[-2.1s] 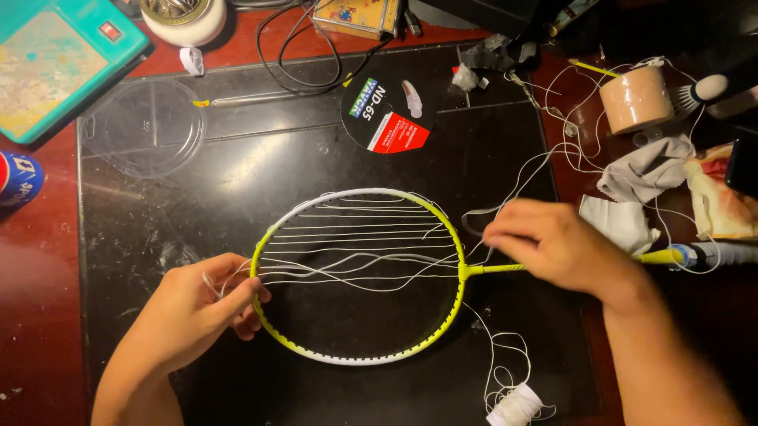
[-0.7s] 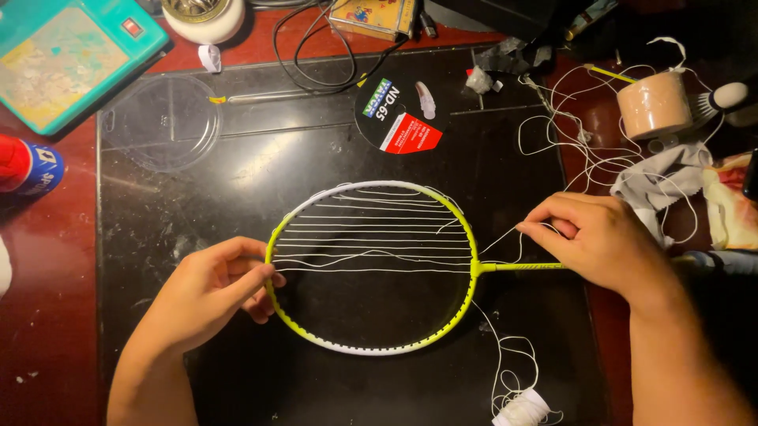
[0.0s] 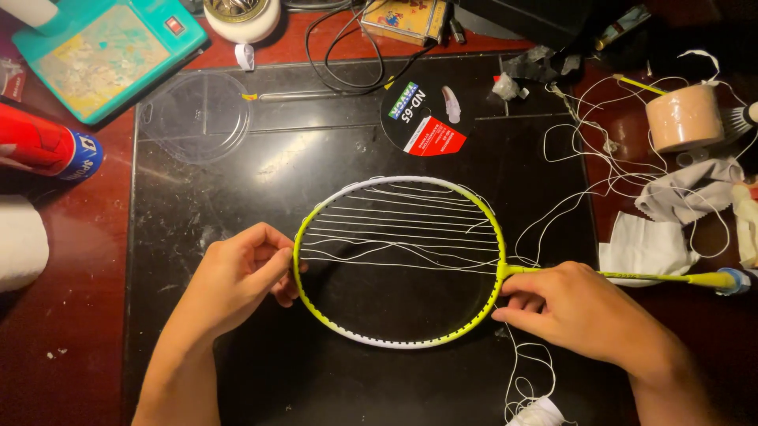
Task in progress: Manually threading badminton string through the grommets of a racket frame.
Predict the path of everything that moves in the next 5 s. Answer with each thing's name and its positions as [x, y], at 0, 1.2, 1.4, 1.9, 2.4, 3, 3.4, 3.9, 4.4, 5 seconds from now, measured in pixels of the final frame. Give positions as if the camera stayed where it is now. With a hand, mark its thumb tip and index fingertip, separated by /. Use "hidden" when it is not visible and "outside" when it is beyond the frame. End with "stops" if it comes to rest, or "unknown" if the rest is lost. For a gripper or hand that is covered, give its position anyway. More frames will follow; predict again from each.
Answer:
yellow and white badminton racket: [434, 264] [436, 271] [435, 273] [434, 274] [433, 276] [433, 278] [433, 282] [434, 279] stops
white badminton string: [486, 258] [517, 260] [517, 262] [516, 260] [485, 259] [482, 261] [492, 265] [495, 262] [480, 259] [478, 258]
left hand: [291, 251]/[296, 256] [304, 266]/[305, 269] [303, 274]/[302, 278] [306, 279]/[303, 283] [306, 268]/[306, 253] [295, 257]/[308, 230] [296, 265]/[306, 234] [292, 262]/[302, 229] [289, 257]/[300, 227] [282, 240]/[291, 241]
right hand: [495, 314]/[497, 296] [560, 236]/[562, 255] [549, 237]/[552, 254] [563, 227]/[573, 247] [512, 255]/[513, 252] [508, 276]/[512, 274] [517, 281]/[512, 274] [518, 265]/[507, 242] [502, 269]/[501, 240] [505, 269]/[505, 241]

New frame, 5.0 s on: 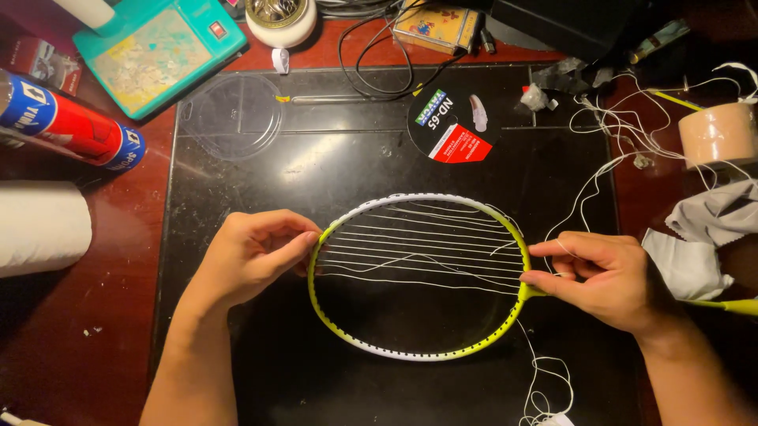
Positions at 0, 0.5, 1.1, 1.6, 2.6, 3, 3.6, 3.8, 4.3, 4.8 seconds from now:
white badminton string: [503, 266] [498, 270] [506, 270] [513, 272] [512, 269] [513, 269] [517, 273] [516, 273] [516, 274] [519, 267]
left hand: [310, 237]/[319, 239] [324, 254]/[318, 246] [320, 241]/[319, 246] [317, 247]/[324, 239] [320, 253]/[317, 259] [312, 249]/[317, 257] [317, 254]/[320, 253] [325, 261]/[339, 239] [328, 265]/[338, 239] [328, 253]/[341, 233]
right hand: [530, 279]/[532, 250] [522, 286]/[524, 264] [532, 278]/[520, 274] [534, 278]/[536, 273] [545, 267]/[542, 267] [546, 276]/[541, 271] [548, 284]/[547, 282] [550, 288]/[540, 283] [566, 291]/[551, 281] [556, 284]/[545, 262]

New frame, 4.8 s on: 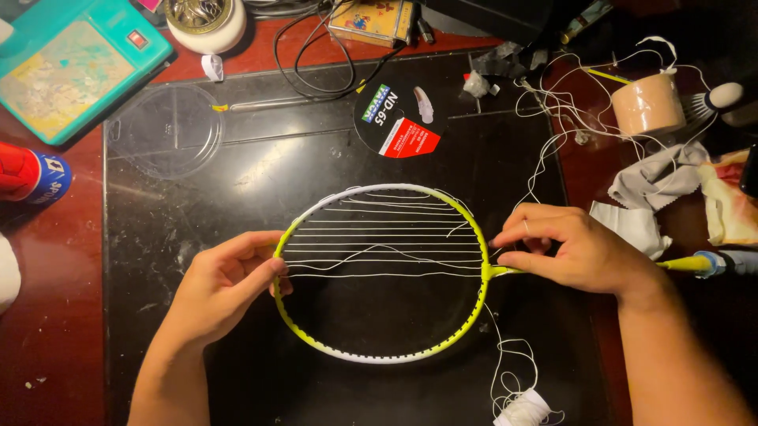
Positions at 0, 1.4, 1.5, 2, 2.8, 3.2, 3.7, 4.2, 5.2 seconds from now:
yellow and white badminton racket: [417, 273] [409, 266] [407, 265] [404, 263] [397, 266] stops
white badminton string: [471, 253] [490, 270] [488, 270] [482, 262] [480, 265] [480, 274] [482, 277] [481, 260] [477, 258]
white string spool: [530, 414] [530, 414] [530, 414] [530, 414] [530, 414] [530, 414] [530, 414] [544, 411] [608, 366]
left hand: [278, 263]/[291, 240] [276, 249]/[287, 233] [276, 249]/[287, 234] [275, 245]/[285, 230] [268, 224]/[270, 246] [268, 226]/[268, 248] [267, 229]/[270, 247] [266, 229]/[268, 248] [268, 225]/[271, 242]
right hand: [507, 265]/[495, 246] [581, 290]/[583, 279] [589, 299]/[594, 289] [655, 321]/[655, 288] [484, 290]/[496, 263] [505, 304]/[507, 301] [639, 332]/[646, 346] [676, 279]/[693, 301] [633, 318]/[661, 301]

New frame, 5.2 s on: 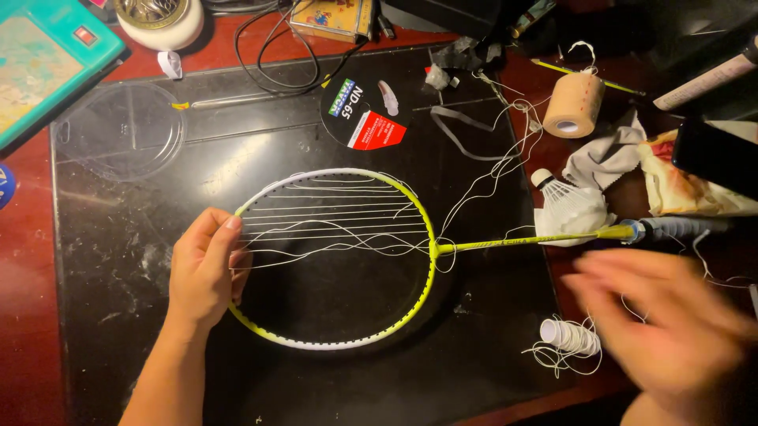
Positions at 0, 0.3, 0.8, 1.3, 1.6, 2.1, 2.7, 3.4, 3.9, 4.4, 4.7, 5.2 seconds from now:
white badminton string: [444, 240] [449, 244] [452, 251] [452, 246] [448, 247] [447, 251] [430, 249] [430, 249] [449, 253] [452, 249] [453, 256] [437, 242]
beige tape roll: [573, 106] [573, 106] [556, 109] [573, 81] stops
right hand: [587, 283]/[609, 263] [473, 252]/[473, 241] [665, 248]/[666, 241] [694, 245]/[703, 240] [547, 288]/[552, 265] [564, 263]/[567, 254] [666, 254]/[692, 234] [454, 259]/[461, 256] [600, 287]/[613, 290] [580, 287]/[593, 283] [600, 293]/[609, 277] [461, 251]/[461, 236]

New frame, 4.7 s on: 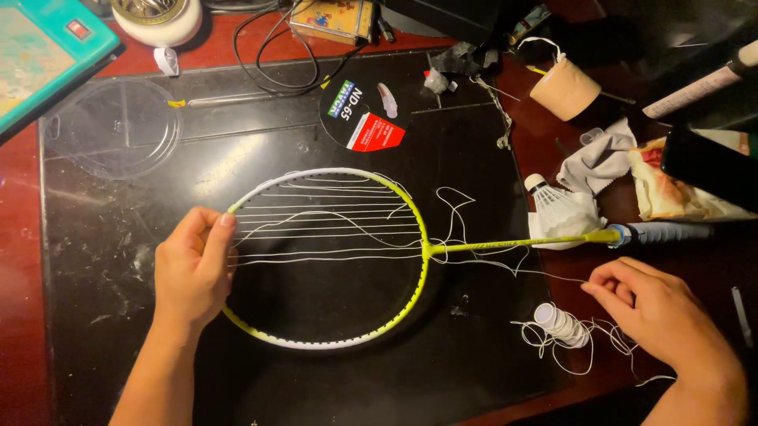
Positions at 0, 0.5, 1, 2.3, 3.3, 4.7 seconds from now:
white badminton string: [444, 256] [430, 241] [429, 237] [429, 248] [439, 236] [432, 247]
right hand: [586, 292]/[595, 276] [454, 249]/[454, 235] [486, 222]/[488, 207] [486, 294]/[480, 291] [524, 169]/[518, 172] [501, 271]/[489, 260]

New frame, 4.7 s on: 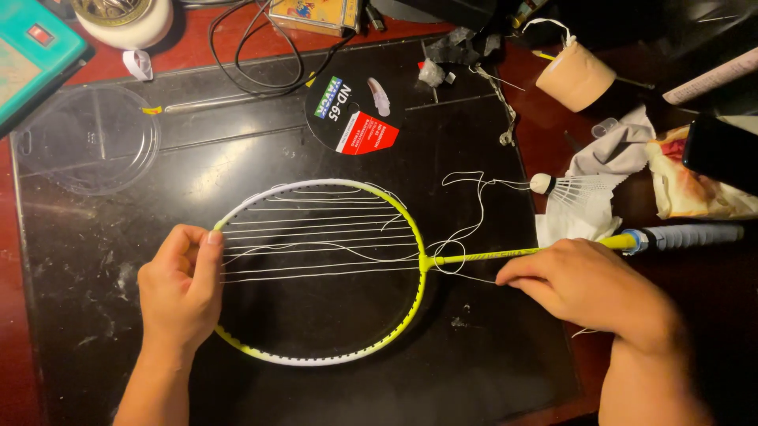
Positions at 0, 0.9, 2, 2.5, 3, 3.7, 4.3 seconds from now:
yellow and white badminton racket: [353, 269] [342, 264] [358, 248] [355, 255] [359, 257] [338, 248] [334, 248]
white badminton string: [435, 260] [407, 254] [355, 250] [309, 248] [391, 255] [404, 249] [384, 247]
left hand: [215, 236]/[216, 248] [393, 286]/[400, 265] [241, 295]/[233, 283] outside/[28, 264] [237, 245]/[222, 249] [197, 225]/[183, 228] [178, 217]/[189, 228]
right hand: [508, 286]/[496, 273] [453, 266]/[462, 256] [466, 254]/[476, 246] [463, 261]/[468, 249] [462, 263]/[469, 250] [653, 273]/[664, 288] [423, 290]/[424, 258]

